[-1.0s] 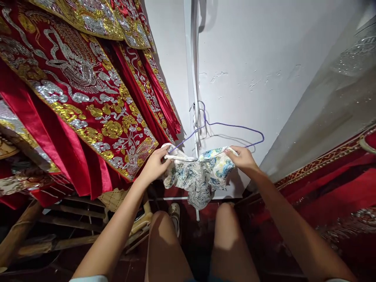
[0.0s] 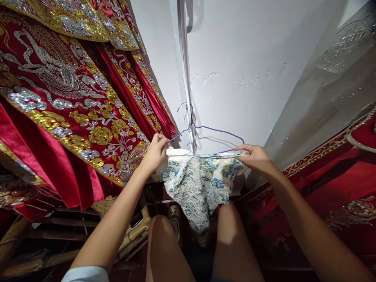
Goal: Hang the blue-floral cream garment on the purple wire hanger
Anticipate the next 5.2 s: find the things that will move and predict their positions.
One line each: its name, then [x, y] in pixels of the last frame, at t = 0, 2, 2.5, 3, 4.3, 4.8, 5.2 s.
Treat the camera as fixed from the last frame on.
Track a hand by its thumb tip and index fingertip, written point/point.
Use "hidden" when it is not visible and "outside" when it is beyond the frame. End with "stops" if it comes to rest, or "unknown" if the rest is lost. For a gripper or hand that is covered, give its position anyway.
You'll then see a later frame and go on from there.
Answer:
blue-floral cream garment: [197, 186] hidden [177, 176] [185, 185] [197, 181] [189, 173] [204, 171]
purple wire hanger: [203, 141] hidden hidden [189, 145] stops

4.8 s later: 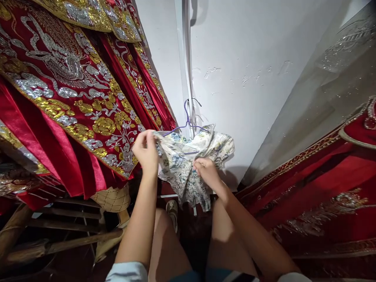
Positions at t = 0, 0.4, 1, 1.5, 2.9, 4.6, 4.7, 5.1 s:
blue-floral cream garment: [189, 166] [204, 165] [204, 196] [192, 187] [193, 187] [200, 174] [201, 168] [196, 168]
purple wire hanger: [190, 135] [190, 135] [190, 135] [190, 135] [199, 141] [195, 138] [193, 132] [193, 133]
left hand: [150, 135]/[153, 135] [168, 162]/[167, 166] [204, 172]/[209, 170] [165, 179]/[163, 185] [159, 151]/[162, 150] [162, 143]/[162, 146] [164, 141]/[163, 143] unknown
right hand: [194, 162]/[195, 171] [201, 183]/[203, 194] [206, 180]/[201, 180] [208, 146]/[208, 149] [213, 154]/[220, 159] unknown

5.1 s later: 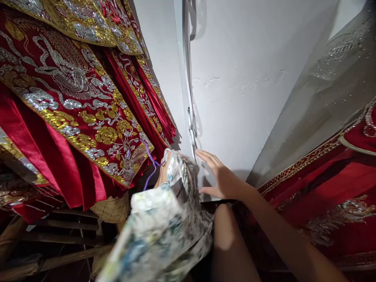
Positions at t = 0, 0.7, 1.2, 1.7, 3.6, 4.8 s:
blue-floral cream garment: [197, 176] [189, 177] [185, 179] [190, 175] [206, 210] [203, 179]
purple wire hanger: [194, 140] [194, 141] [194, 144] [194, 144] [194, 144] [207, 143]
right hand: [199, 193]/[194, 157] [220, 158]/[218, 133] [202, 190]/[205, 200] [197, 192]/[200, 203] [205, 188]/[203, 195] [224, 154]/[223, 156]

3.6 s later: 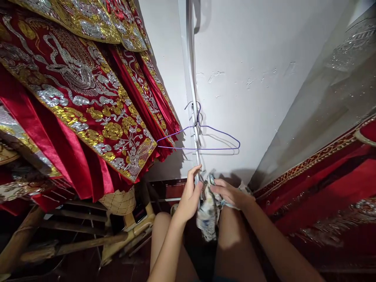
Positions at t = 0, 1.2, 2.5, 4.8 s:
blue-floral cream garment: [209, 205] [206, 175] [207, 179] [192, 180]
purple wire hanger: [198, 137] [212, 139] [206, 141] [195, 140]
left hand: [203, 181]/[205, 168] [172, 152]/[177, 149] [169, 150]/[171, 150] [183, 195]/[178, 186]
right hand: [208, 184]/[206, 191] [228, 151]/[227, 152] [256, 143]/[240, 146] [208, 197]/[211, 212]

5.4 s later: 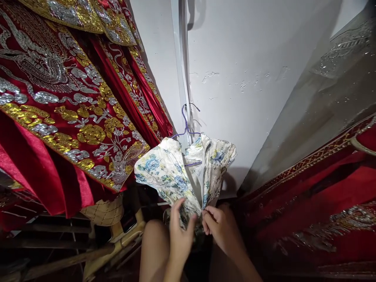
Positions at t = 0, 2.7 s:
blue-floral cream garment: [185, 179] [208, 228]
right hand: [200, 212]/[206, 223] [215, 212]/[214, 211]

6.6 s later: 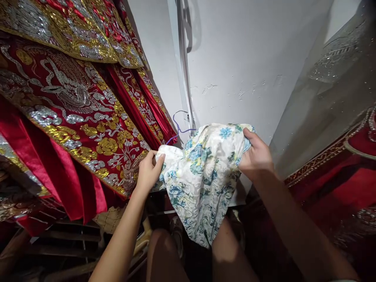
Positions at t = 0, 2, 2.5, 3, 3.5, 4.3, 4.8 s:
blue-floral cream garment: [201, 176] [192, 191] [190, 189] [197, 185] [204, 181] [202, 182] [207, 178]
purple wire hanger: [187, 141] [187, 159] [200, 151] stops
left hand: [164, 156]/[161, 160] [180, 215]/[177, 203] [195, 215]/[191, 204] [183, 216]/[170, 210] [211, 218]/[211, 224] [195, 160]/[196, 162] [161, 182]/[161, 178]
right hand: [244, 130]/[223, 127] [241, 160]/[233, 164] unknown

